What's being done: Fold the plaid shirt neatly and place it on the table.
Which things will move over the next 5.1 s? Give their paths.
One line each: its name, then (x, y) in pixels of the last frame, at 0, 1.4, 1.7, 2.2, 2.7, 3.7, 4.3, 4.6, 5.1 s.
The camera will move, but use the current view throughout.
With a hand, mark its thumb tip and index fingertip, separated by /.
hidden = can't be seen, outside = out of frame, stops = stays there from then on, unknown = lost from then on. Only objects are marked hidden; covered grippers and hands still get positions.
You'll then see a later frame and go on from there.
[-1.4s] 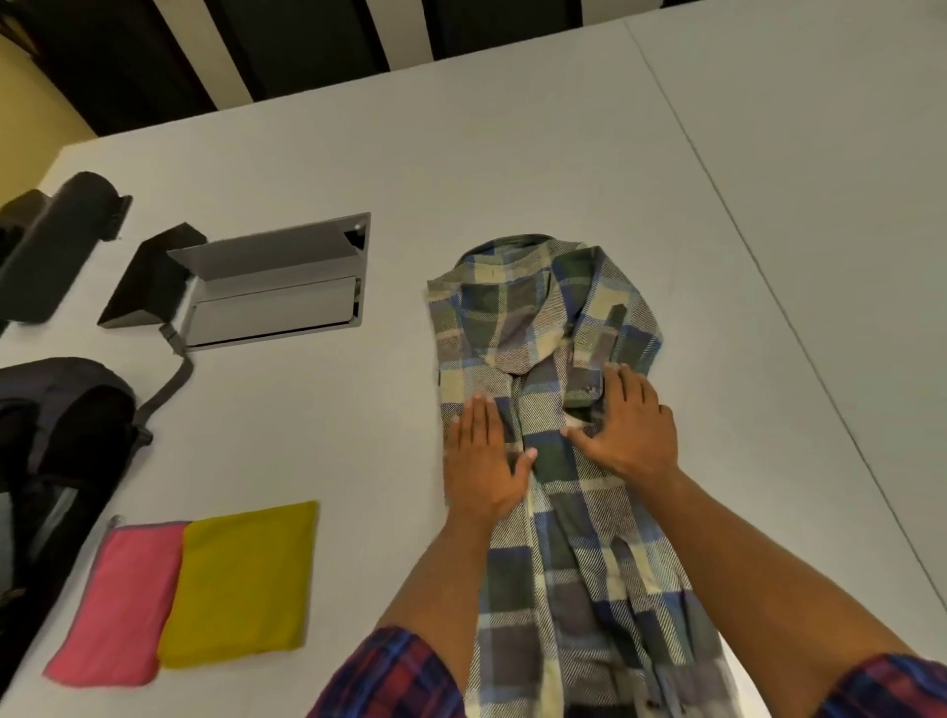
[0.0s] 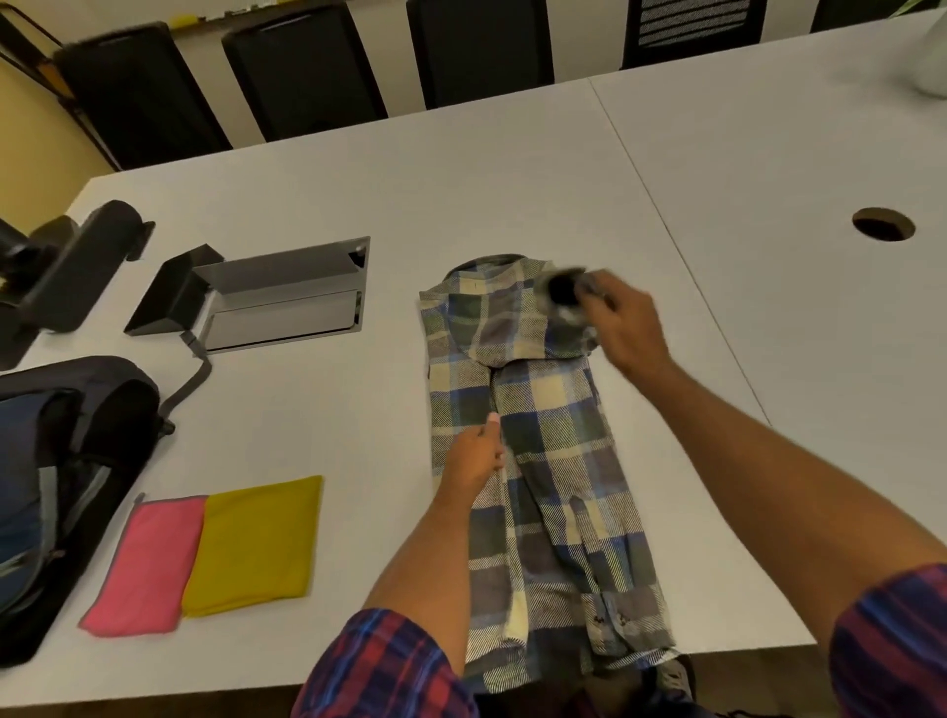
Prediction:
green plaid shirt: (530, 441) (520, 446) (519, 447) (520, 436) (514, 424) (514, 404) (514, 422) (523, 437) (528, 443)
left hand: (496, 414)/(505, 442) (481, 582)/(477, 582) (479, 564)/(465, 579) (522, 520)/(492, 449) (496, 454)/(488, 456) (482, 333)/(464, 310) (518, 454)/(495, 418) (525, 506)/(496, 457) (507, 550)/(500, 520)
right hand: (583, 289)/(570, 289) (523, 573)/(540, 575) (515, 559)/(557, 575) (511, 440)/(498, 404) (486, 412)/(480, 374) (489, 391)/(487, 355) (502, 407)/(497, 370) (558, 492)/(534, 454) (609, 525)/(567, 495)

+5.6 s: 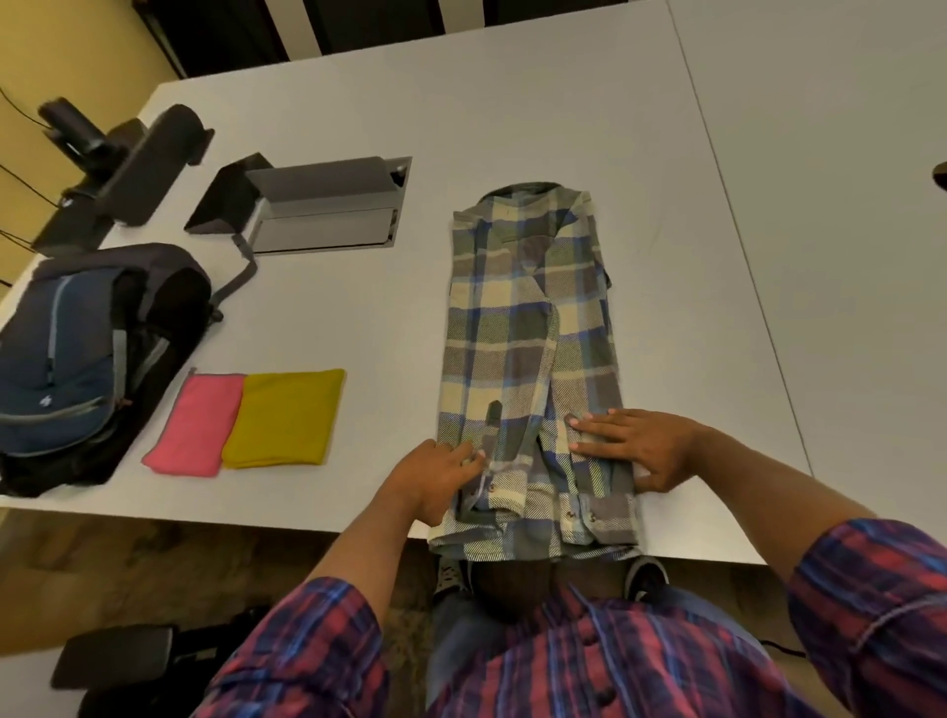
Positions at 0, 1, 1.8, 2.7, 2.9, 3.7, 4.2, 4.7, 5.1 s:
green plaid shirt: (530, 358) (529, 361) (523, 391) (525, 353) (526, 350) (517, 325) (527, 341) (527, 329) (524, 329)
left hand: (442, 505)/(481, 451) (445, 495)/(492, 455) (463, 476)/(462, 478) (463, 347)/(458, 355) (479, 312)/(448, 327) (458, 267)/(469, 268) (469, 271)/(448, 281) (452, 242)/(441, 243) (528, 309)/(512, 276)
right hand: (627, 485)/(574, 438) (597, 466)/(541, 442) (558, 472)/(561, 481) (575, 325)/(580, 345) (569, 332)/(573, 343) (566, 277)/(562, 278) (581, 264)/(581, 281) (585, 253)/(605, 260) (535, 314)/(535, 293)

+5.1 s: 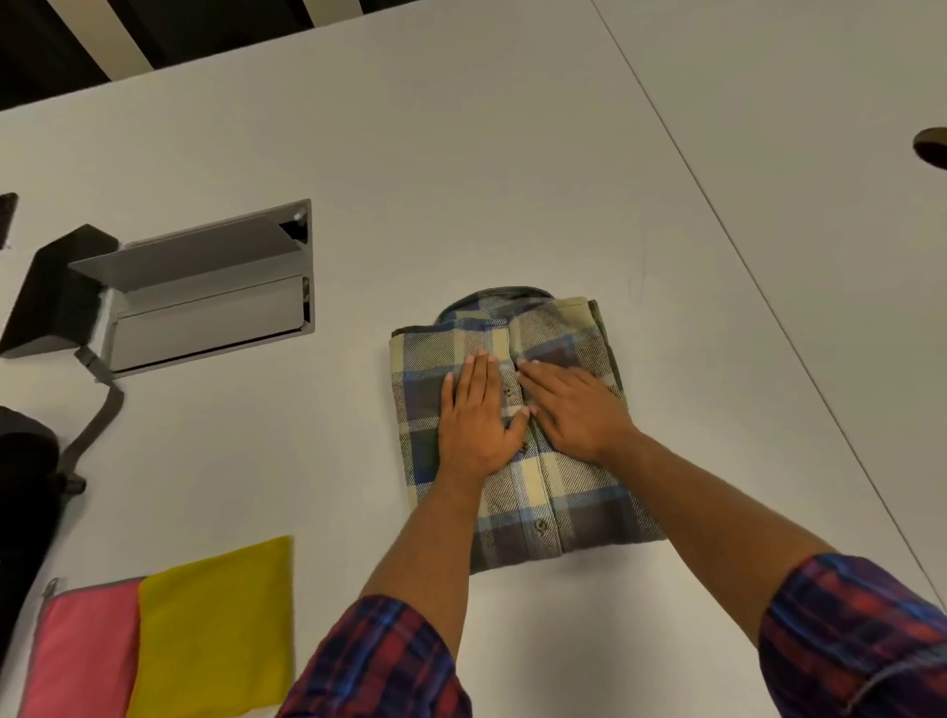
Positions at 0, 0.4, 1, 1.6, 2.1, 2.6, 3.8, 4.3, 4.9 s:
green plaid shirt: (521, 429) (522, 430) (527, 433) (523, 432) (525, 438) (520, 430) (567, 609) stops
left hand: (522, 404)/(488, 358) (511, 397)/(488, 357) (435, 369)/(411, 344) (496, 472)/(471, 426) (479, 599)/(444, 482) (448, 564)/(446, 500) (493, 498)/(495, 488) (484, 471)/(489, 419) (503, 477)/(509, 421)
right hand: (532, 407)/(523, 374) (529, 369)/(523, 321) (549, 364)/(558, 319) (581, 417)/(578, 369) (643, 565)/(611, 475) (664, 535)/(614, 481) (569, 493)/(557, 454) (573, 446)/(539, 390) (571, 474)/(547, 453)

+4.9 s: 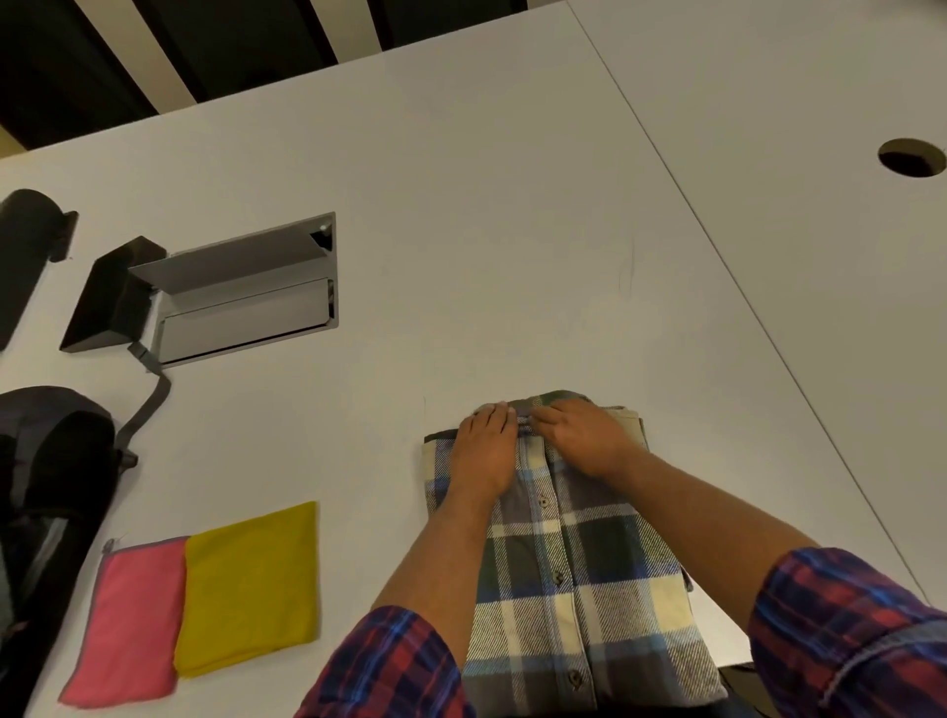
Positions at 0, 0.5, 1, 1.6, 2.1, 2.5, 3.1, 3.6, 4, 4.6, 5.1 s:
green plaid shirt: (562, 557) (563, 551) (562, 557) (558, 560) (542, 547) (531, 488) (554, 463) (557, 461) (555, 458) (554, 457) (572, 452)
left hand: (504, 448)/(509, 399) (505, 460)/(498, 402) (490, 468)/(485, 423) (480, 512)/(474, 497) (419, 562)/(460, 480) (461, 568)/(450, 512) (483, 458)/(461, 490) (475, 434)/(434, 445) (531, 506)/(498, 439) (484, 517)/(494, 440) (471, 497)/(472, 457)
right hand: (566, 446)/(544, 428) (565, 424)/(574, 405) (656, 558)/(609, 489) (655, 561)/(605, 557) (616, 531)/(592, 518) (609, 493)/(588, 479) (639, 435)/(624, 444) (641, 443)/(674, 430) (629, 476)/(586, 423) (634, 516)/(616, 438) (659, 468)/(648, 424)

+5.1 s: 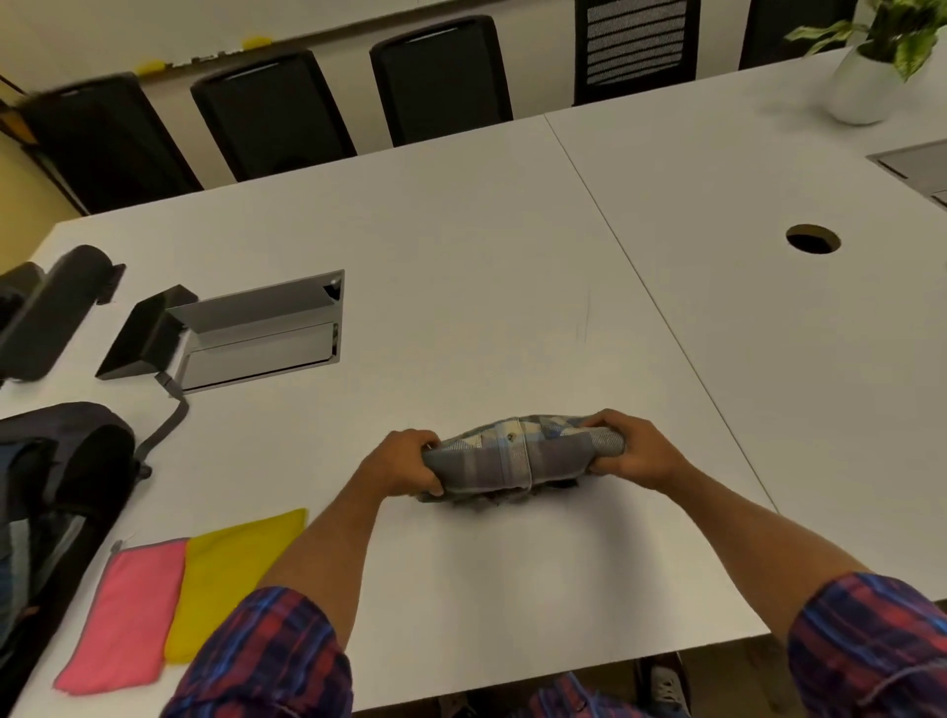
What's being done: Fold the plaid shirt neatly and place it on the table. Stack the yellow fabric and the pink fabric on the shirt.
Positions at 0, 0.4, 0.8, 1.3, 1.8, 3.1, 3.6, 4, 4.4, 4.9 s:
green plaid shirt: (521, 456) (511, 498) (504, 512) (499, 510) (501, 510) (499, 510) (498, 504) (498, 503) (505, 490) (505, 490)
left hand: (437, 492)/(441, 462) (430, 444)/(435, 463) (421, 472)/(404, 476) (496, 502)/(484, 459) (508, 517)/(498, 460) (527, 529)/(483, 458) (529, 528)/(460, 454) (522, 530)/(460, 452) (468, 487)/(427, 426) (286, 531)/(230, 496)
right hand: (590, 469)/(582, 434) (580, 420)/(576, 425) (566, 442)/(581, 435) (503, 492)/(517, 489) (527, 456)/(534, 467) (530, 518)/(528, 466) (526, 510)/(527, 456) (522, 504)/(522, 449) (484, 474)/(477, 423) (263, 495)/(251, 447)

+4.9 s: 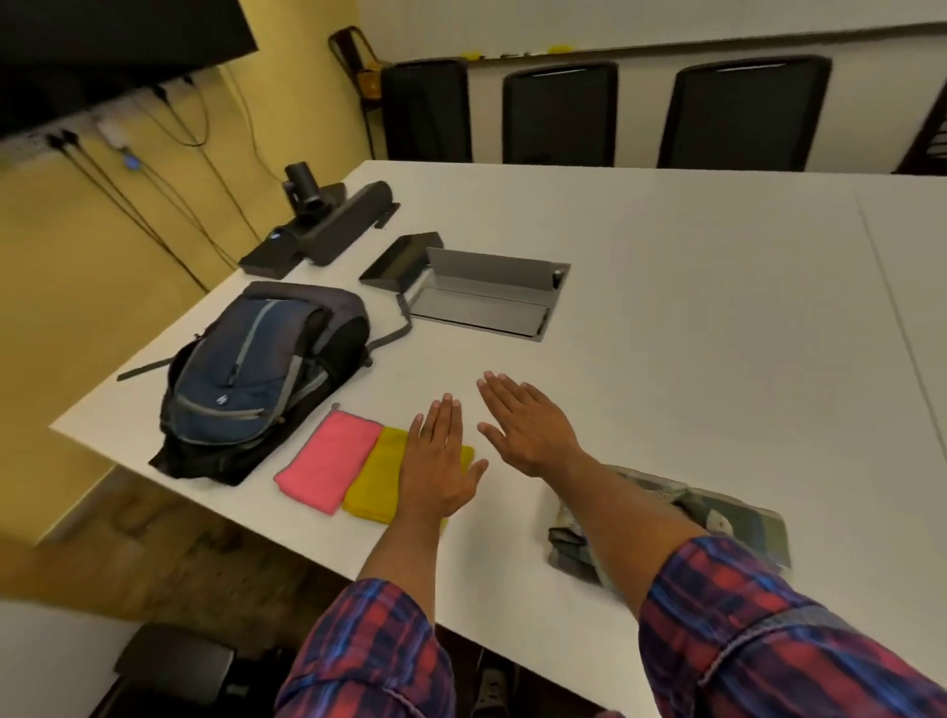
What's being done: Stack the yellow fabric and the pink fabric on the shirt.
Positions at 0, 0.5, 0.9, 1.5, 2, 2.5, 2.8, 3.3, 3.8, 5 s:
yellow folded fabric: (397, 474) (397, 474) (404, 478) (406, 499) (471, 517) (651, 509) (702, 513) (675, 537) (671, 534) (661, 534)
left hand: (484, 457)/(450, 409) (411, 496)/(379, 464) (426, 503)/(390, 474) (415, 499)/(401, 497) (452, 464)/(471, 450) (627, 463)/(626, 474) (705, 470)/(694, 483) (650, 492)/(627, 486) (633, 510)/(616, 467) (641, 595)/(637, 475)
right hand: (483, 419)/(485, 378) (446, 468)/(444, 434) (446, 472)/(453, 442) (436, 498)/(440, 489) (476, 478)/(466, 464) (656, 469)/(632, 445) (719, 458)/(685, 443) (725, 517)/(719, 509) (708, 500)/(731, 488) (659, 608)/(680, 508)

